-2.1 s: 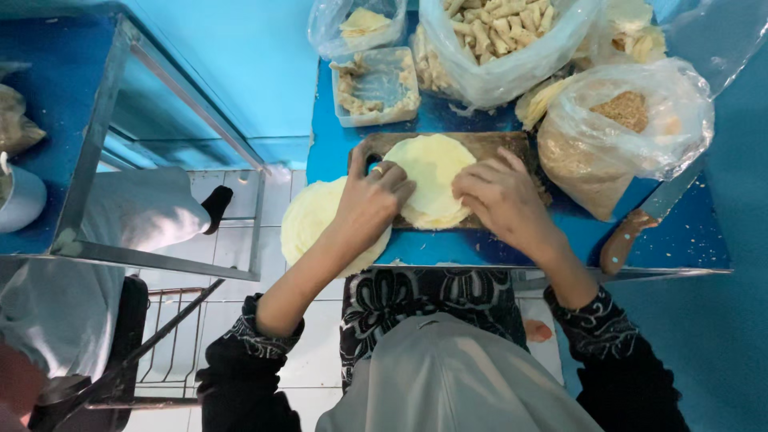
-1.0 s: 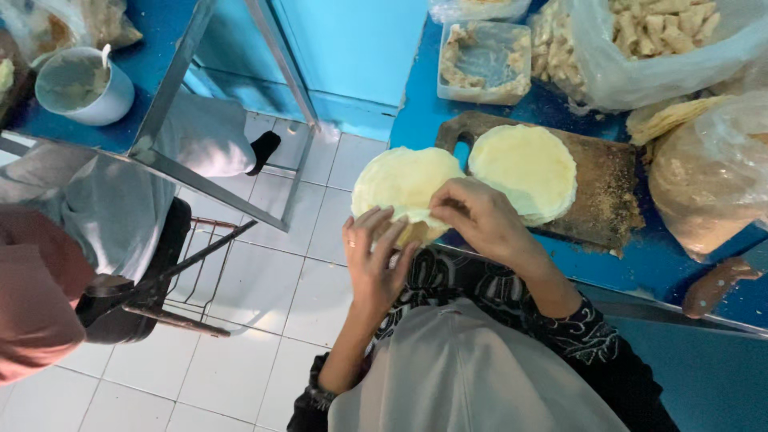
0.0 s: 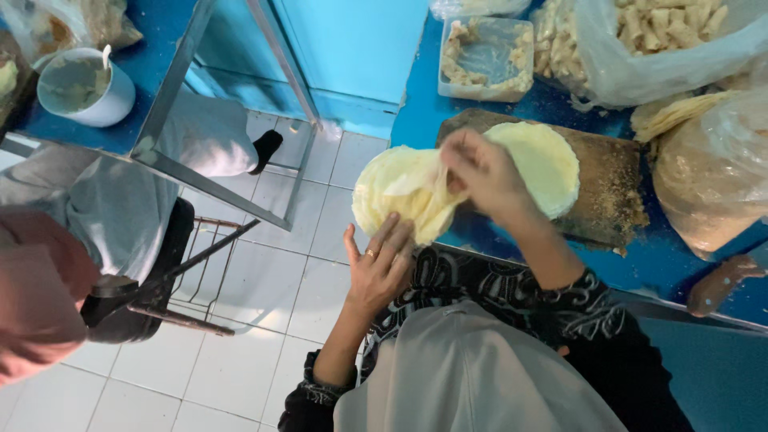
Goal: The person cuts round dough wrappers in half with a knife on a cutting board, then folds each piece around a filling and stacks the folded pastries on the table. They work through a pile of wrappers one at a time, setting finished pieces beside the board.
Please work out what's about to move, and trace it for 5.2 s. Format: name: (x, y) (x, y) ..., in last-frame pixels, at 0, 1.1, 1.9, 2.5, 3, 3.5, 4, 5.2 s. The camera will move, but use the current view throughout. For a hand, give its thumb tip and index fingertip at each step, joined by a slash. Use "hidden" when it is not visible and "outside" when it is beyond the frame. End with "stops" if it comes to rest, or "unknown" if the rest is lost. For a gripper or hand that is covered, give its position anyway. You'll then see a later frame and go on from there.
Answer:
round dough wrapper: (415, 178) (572, 130) (526, 164) (523, 170) (523, 170) (523, 170) (523, 170) hidden
round dough wrapper: hidden (419, 191) (419, 191) (419, 191) (419, 191) (405, 186) (403, 188) (553, 163)
left hand: (407, 250)/(408, 244) (516, 116)/(520, 108) (477, 206)/(500, 187) (467, 211)/(503, 184) (327, 216)/(325, 204) (404, 231)/(379, 216) (411, 249)/(416, 240) (455, 221)/(445, 137)
right hand: (446, 154)/(444, 155) (607, 101)/(601, 96) (551, 211)/(553, 203) (558, 202)/(571, 188) (425, 229)/(426, 220) (424, 206)/(427, 200) (418, 190)/(422, 186) (559, 135)/(552, 130)

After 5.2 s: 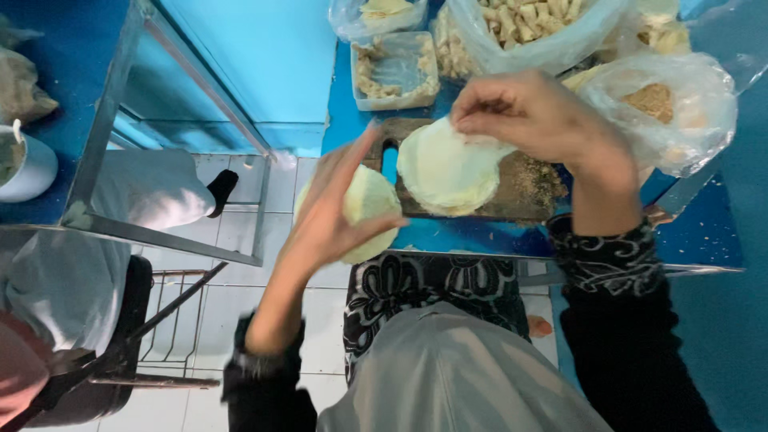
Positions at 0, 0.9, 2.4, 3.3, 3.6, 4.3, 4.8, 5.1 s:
wooden-handled knife: (666, 206) (666, 206) (472, 182) (462, 191) (466, 195) (468, 183) (473, 196) (479, 201)
round dough wrapper: (456, 156) (450, 162) (454, 172) stops
left hand: (390, 225)/(362, 149) (416, 207)/(431, 186) (416, 229)/(443, 203) (411, 182)/(442, 153) (407, 190)/(441, 154) (412, 179)/(435, 158) (409, 181)/(429, 153) (407, 182)/(427, 154)
right hand: (462, 128)/(457, 125) (476, 205)/(475, 194) (488, 236)/(495, 191) (481, 247)/(478, 202) (481, 246)/(479, 202) (487, 243)/(480, 197) (493, 246)/(480, 199) (498, 250)/(488, 206)

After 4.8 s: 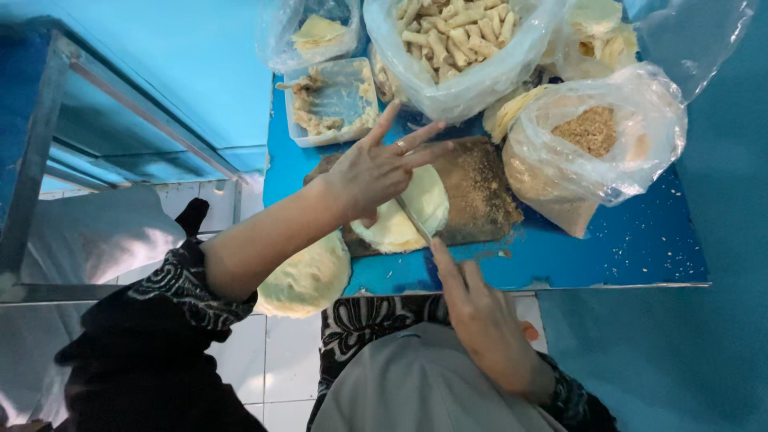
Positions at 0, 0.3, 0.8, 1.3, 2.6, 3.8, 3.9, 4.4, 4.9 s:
wooden-handled knife: (424, 232) (430, 237) (423, 231) (444, 254) (446, 230) (410, 210) (409, 210) (452, 252) (656, 303)
left hand: (362, 213)/(379, 182) (361, 214)/(379, 184) (362, 215)/(385, 182) (362, 216)/(392, 170) (357, 224)/(392, 145) (363, 225)/(398, 173) (363, 223)/(403, 168) (365, 219)/(404, 167) (375, 249)/(378, 226)
right hand: (452, 280)/(432, 232) (458, 283)/(440, 240) (459, 289)/(445, 247) (473, 304)/(453, 258) (471, 274)/(466, 236) (450, 261)/(425, 216) (451, 267)/(426, 219) (502, 322)/(481, 263) (704, 322)/(739, 305)

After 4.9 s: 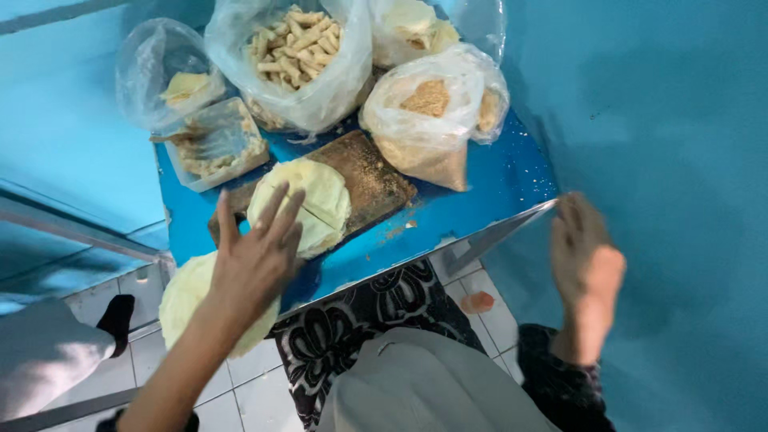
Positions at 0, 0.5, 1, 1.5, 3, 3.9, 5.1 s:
wooden-handled knife: (528, 218) (487, 170) (482, 176) (456, 185) stops
half-round dough wrapper bunch: hidden hidden hidden (281, 219) (209, 195) (55, 183) (295, 150)
left hand: (294, 258)/(289, 236) (309, 257)/(305, 236) (304, 252)/(303, 236) (300, 255)/(298, 241) (172, 197)/(176, 192) (14, 189)/(26, 175) (282, 166)/(277, 151)
right hand: (563, 219)/(578, 197) (462, 210)/(480, 173) (460, 204)/(480, 171) (416, 212)/(403, 200) (306, 198)/(279, 175) (301, 189)/(283, 178) (316, 141)/(293, 109)

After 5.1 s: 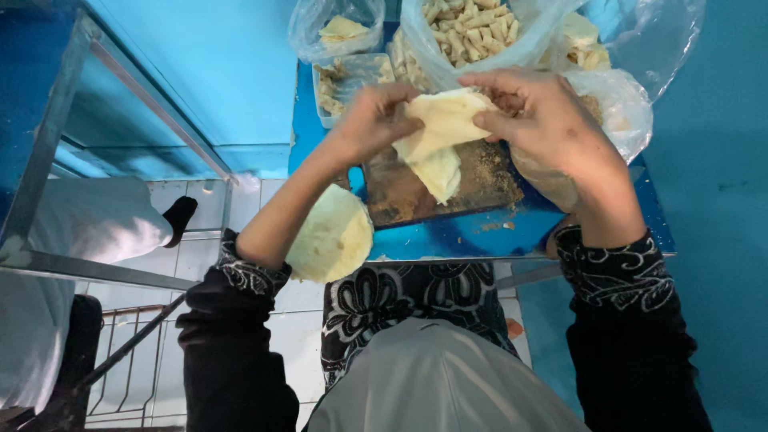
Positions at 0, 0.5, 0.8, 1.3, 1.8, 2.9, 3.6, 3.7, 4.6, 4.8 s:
half-round dough wrapper bunch: (444, 120) (397, 189) (420, 142) (316, 135) (269, 183) (270, 199) (268, 196) (274, 188) (421, 159) (436, 144)
half-round dough wrapper: (439, 173) (439, 173) (439, 173) (439, 173) (439, 173) (439, 173) (422, 157) (421, 155) (437, 177) (440, 181)
left hand: (419, 130)/(420, 115) (381, 180)/(385, 175) (393, 137)/(394, 115) (307, 131)/(307, 99) (248, 174)/(241, 142) (255, 192)/(252, 163) (258, 189)/(254, 159) (268, 180)/(267, 150) (395, 138)/(397, 93) (415, 120)/(413, 134)
right hand: (477, 117)/(467, 81) (424, 218)/(409, 202) (459, 144)/(449, 124) (445, 192)/(441, 172) (447, 176)/(454, 169) (445, 176)/(452, 169) (444, 203)/(443, 193) (439, 207)/(433, 191) (445, 164)/(435, 115) (437, 126)/(430, 74)

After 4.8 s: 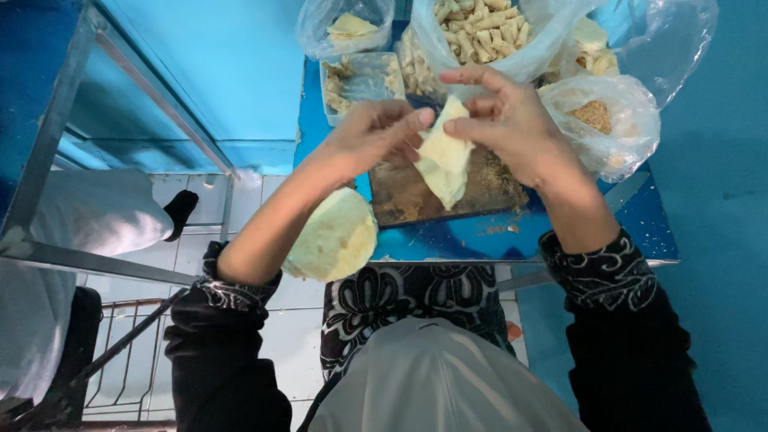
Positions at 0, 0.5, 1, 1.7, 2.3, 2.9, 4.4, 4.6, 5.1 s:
half-round dough wrapper bunch: (444, 146) (366, 150) (357, 165) (416, 130) (386, 177) (361, 177) stops
half-round dough wrapper: (446, 184) (430, 160) (427, 152) (511, 200) (422, 138) (401, 163) (381, 148) (377, 168) (384, 174)
left hand: (423, 122)/(420, 136) (349, 133)/(378, 137) (346, 153)/(354, 146) (402, 114)/(413, 109) (368, 150)/(373, 138) (372, 126)/(355, 111) (348, 135)/(347, 132) (343, 167)/(340, 160) (327, 178)/(348, 166)
right hand: (446, 128)/(439, 76) (439, 192)/(440, 168) (455, 173)/(448, 151) (545, 196)/(525, 162) (456, 123)/(448, 104) (423, 133)/(409, 105) (411, 170)/(403, 164) (407, 201)/(394, 191) (446, 189)/(449, 175)

